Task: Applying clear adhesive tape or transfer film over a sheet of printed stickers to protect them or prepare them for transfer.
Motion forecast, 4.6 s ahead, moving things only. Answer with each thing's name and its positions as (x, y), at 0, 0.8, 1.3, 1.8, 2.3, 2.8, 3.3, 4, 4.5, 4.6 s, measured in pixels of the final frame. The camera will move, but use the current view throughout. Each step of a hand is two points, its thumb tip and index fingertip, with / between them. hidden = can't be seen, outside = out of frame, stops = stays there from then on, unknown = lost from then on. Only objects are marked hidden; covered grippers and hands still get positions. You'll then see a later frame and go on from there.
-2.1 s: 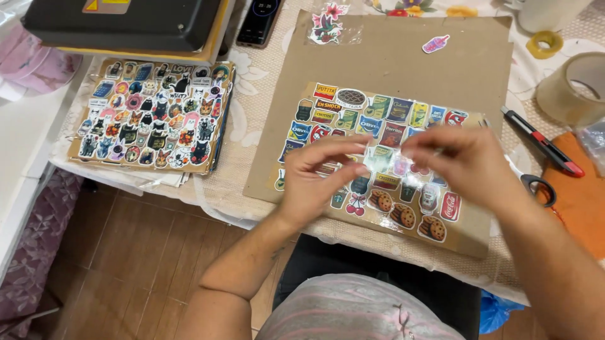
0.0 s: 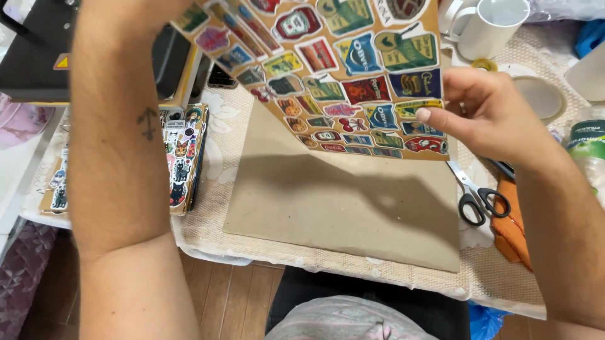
brown sheet of food stickers: (331, 71) (342, 56) (312, 90) (320, 130) stops
red crushed-can sticker: (425, 144) (402, 144) (382, 173) (369, 183) (362, 177) (370, 185) (370, 169) (376, 167) (426, 118) (426, 96)
blue Anti Social sticker: (416, 127) (413, 112) (384, 149) (370, 165) (373, 166) (371, 167) (367, 164) stops
yellow packet sticker: (411, 110) (417, 82) (384, 123) (368, 151) (372, 150) (370, 152) (368, 151) stops
dark purple chocolate sticker: (414, 83) (442, 46) (391, 95) (367, 135) (370, 132) (368, 134) stops
green yerba packet sticker: (406, 50) (397, 57) (392, 61) (364, 117) stops
oval lattice pie sticker: (402, 9) hidden hidden (366, 99) stops
left hand: (249, 0)/(242, 29) (321, 170)/(326, 127) (334, 183)/(341, 165) (333, 192)/(336, 178) (335, 194)/(337, 180) (333, 196)/(331, 180) (333, 194)/(329, 175) (333, 191)/(330, 172) (328, 193)/(328, 177) (327, 192)/(331, 179)
right hand: (417, 117)/(405, 96) (419, 88)/(430, 57) (392, 128)/(394, 104) (385, 161)/(389, 161) (355, 186)/(360, 175) (379, 171)/(384, 168) (376, 166)/(381, 173) (384, 163)/(385, 171) (438, 112)/(438, 126) (439, 92)/(441, 103)

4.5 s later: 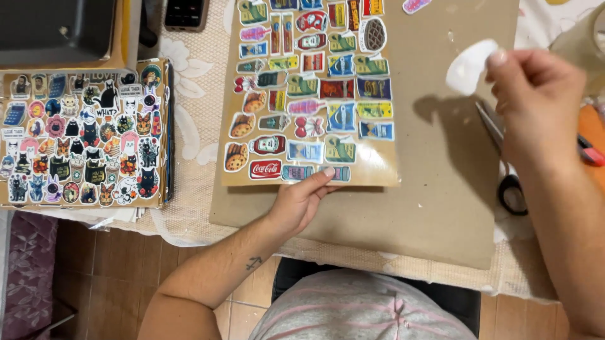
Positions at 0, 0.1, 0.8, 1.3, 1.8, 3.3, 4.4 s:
brown sheet of food stickers: (310, 80) (314, 84) (303, 81) (306, 83) (304, 82) (315, 136) (321, 140)
red crushed-can sticker: (470, 66) (471, 27) (449, 10) stops
blue Anti Social sticker: (375, 130) (377, 132) (366, 131) (370, 122) (418, 70) stops
yellow packet sticker: (374, 110) (376, 112) (361, 109) (365, 107) (366, 109) (373, 170) (387, 187)
dark purple chocolate sticker: (374, 88) (376, 91) (368, 87) (368, 86) (366, 89) hidden (378, 153)
green yerba packet sticker: (372, 66) (375, 68) (365, 63) (365, 65) (364, 67) (372, 117) (384, 127)
oval lattice pie sticker: (372, 35) (377, 36) (366, 32) (365, 36) (364, 36) (373, 86) (387, 92)
left hand: (330, 171)/(330, 148) (328, 170)/(332, 150) (323, 163)/(326, 137) (323, 162)/(325, 142) (320, 167)/(324, 145) (269, 161)/(255, 126) (271, 160)/(261, 129)
right hand: (488, 55)/(485, 78) (490, 20)/(490, 37) (355, 148)/(374, 130) (376, 119)/(381, 126) (440, 58)/(443, 53) (381, 180)/(371, 163) (394, 181)/(392, 185)

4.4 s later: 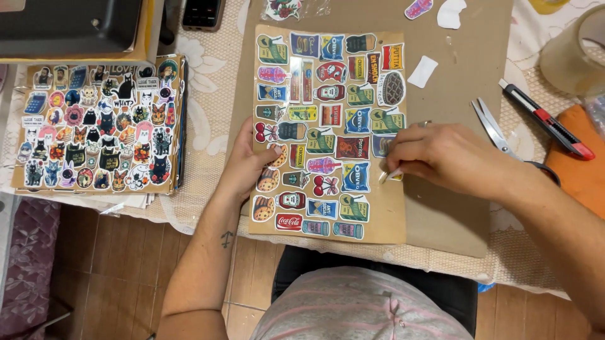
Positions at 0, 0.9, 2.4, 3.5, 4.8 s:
brown sheet of food stickers: (328, 132) (324, 134) (302, 133) (314, 142) (314, 144)
yellow packet sticker: (389, 174) (397, 141) (433, 120) stops
dark purple chocolate sticker: (382, 145) (383, 152) (383, 166) (369, 162) (380, 177)
green yerba packet sticker: (388, 121) (381, 124) (386, 128) (364, 137) (368, 143)
oval lattice pie sticker: (391, 88) (384, 92) (400, 64) (376, 104) (383, 110)
left hand: (280, 149)/(272, 120) (277, 151)/(269, 122) (240, 155)/(215, 111) (267, 157)/(261, 126) (268, 155)/(258, 121)
right hand: (396, 169)/(395, 173) (425, 112)/(432, 113) (407, 182)/(401, 170) (373, 170)/(363, 148) (380, 178)/(379, 178)

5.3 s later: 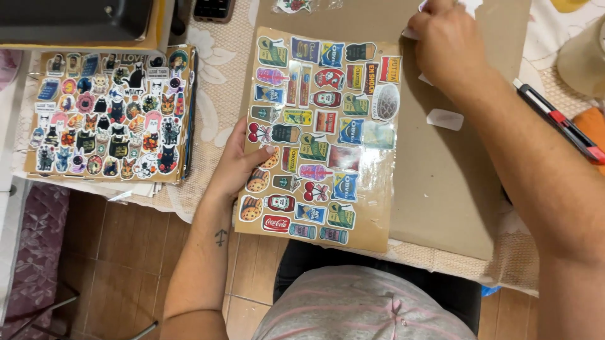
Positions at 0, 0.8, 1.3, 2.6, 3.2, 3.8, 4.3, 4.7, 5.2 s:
brown sheet of food stickers: (320, 137) (305, 141) (309, 137) (307, 136) (307, 136) (286, 138) (282, 141) (286, 131) (358, 4)
dark purple chocolate sticker: (412, 30) (386, 50) (386, 50) (386, 50) (386, 50) (386, 50) (386, 50) hidden hidden
green yerba packet sticker: (379, 135) (362, 134) (357, 130) (386, 4) (386, 4) (386, 4) (386, 4) hidden hidden
oval lattice pie sticker: (386, 102) (369, 102) (370, 97) (364, 92) (411, 42) hidden hidden hidden hidden
left hand: (276, 149)/(268, 119) (263, 151)/(255, 119) (264, 152)/(254, 116) (264, 149)/(255, 115) (263, 150)/(255, 117) (242, 157)/(233, 126) (238, 163)/(225, 133) (234, 156)/(219, 131) (259, 57)/(226, 5)
right hand: (427, 39)/(426, 31) (399, 79)/(390, 56) (369, 148)/(369, 132) (365, 105)/(378, 99) (431, 29)/(430, 56) (388, 64)/(381, 60) (376, 76)/(365, 75) (438, 83)/(441, 67) (537, 205)/(551, 171)

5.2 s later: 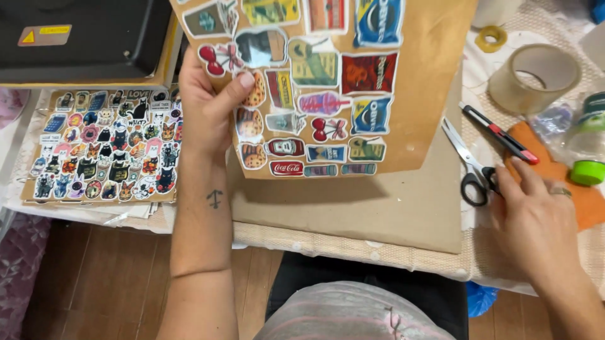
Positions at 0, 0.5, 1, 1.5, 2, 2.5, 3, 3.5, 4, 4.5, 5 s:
brown sheet of food stickers: (326, 42) outside outside outside outside outside (322, 28) (320, 34) (323, 34) (323, 32) (321, 29)
black-handled scissors: (470, 162) (509, 157) outside outside outside (493, 94) (429, 159) (429, 156) stops
left hand: (255, 80)/(230, 45) outside (271, 11)/outside (339, 155)/(339, 152) (371, 79)/(379, 58) (332, 104)/(341, 103) (358, 121)/(349, 100) (357, 125)/(357, 112) (354, 122)/(365, 127) (356, 127)/(361, 119) (357, 126)/(362, 119)
right hand: (492, 201)/(497, 172) (470, 200)/(482, 181) (517, 14)/outside outside outside (451, 129)/(449, 110) (396, 188)/(411, 183) (400, 180)/(415, 179) (399, 180)/(415, 180) (400, 178)/(417, 179) (399, 175)/(415, 180)

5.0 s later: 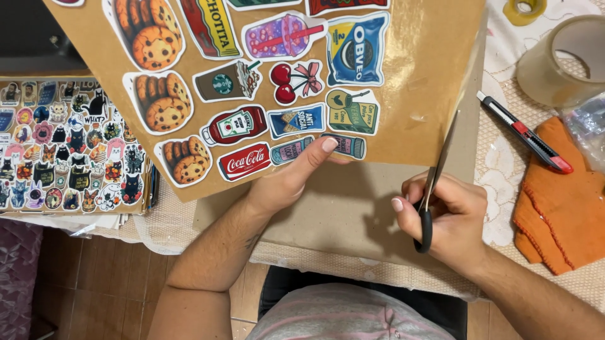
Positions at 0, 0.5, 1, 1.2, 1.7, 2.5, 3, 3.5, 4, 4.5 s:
brown sheet of food stickers: (285, 9) (284, 5) outside outside outside outside outside outside outside outside
black-handled scissors: (432, 182) (432, 178) (432, 184) (438, 189) (455, 177) (456, 170) (457, 165) (462, 167) (481, 163) (483, 158)
left hand: (338, 146)/(346, 131) (340, 145)/(349, 133) (340, 145)/(351, 135) (340, 147)/(346, 121) (343, 157)/(360, 157) (349, 167)/(357, 151) (349, 166)/(361, 160) (350, 170)/(358, 150) (363, 174)/(378, 180) (363, 185)/(368, 160)
right hand: (393, 197)/(412, 202) (392, 193)/(410, 202) (389, 200)/(407, 206) (392, 207)/(409, 208) (409, 195)/(421, 199) (412, 188)/(422, 193) (411, 186)/(420, 191) (416, 192)/(426, 187) (414, 192)/(438, 182) (414, 187)/(441, 182)

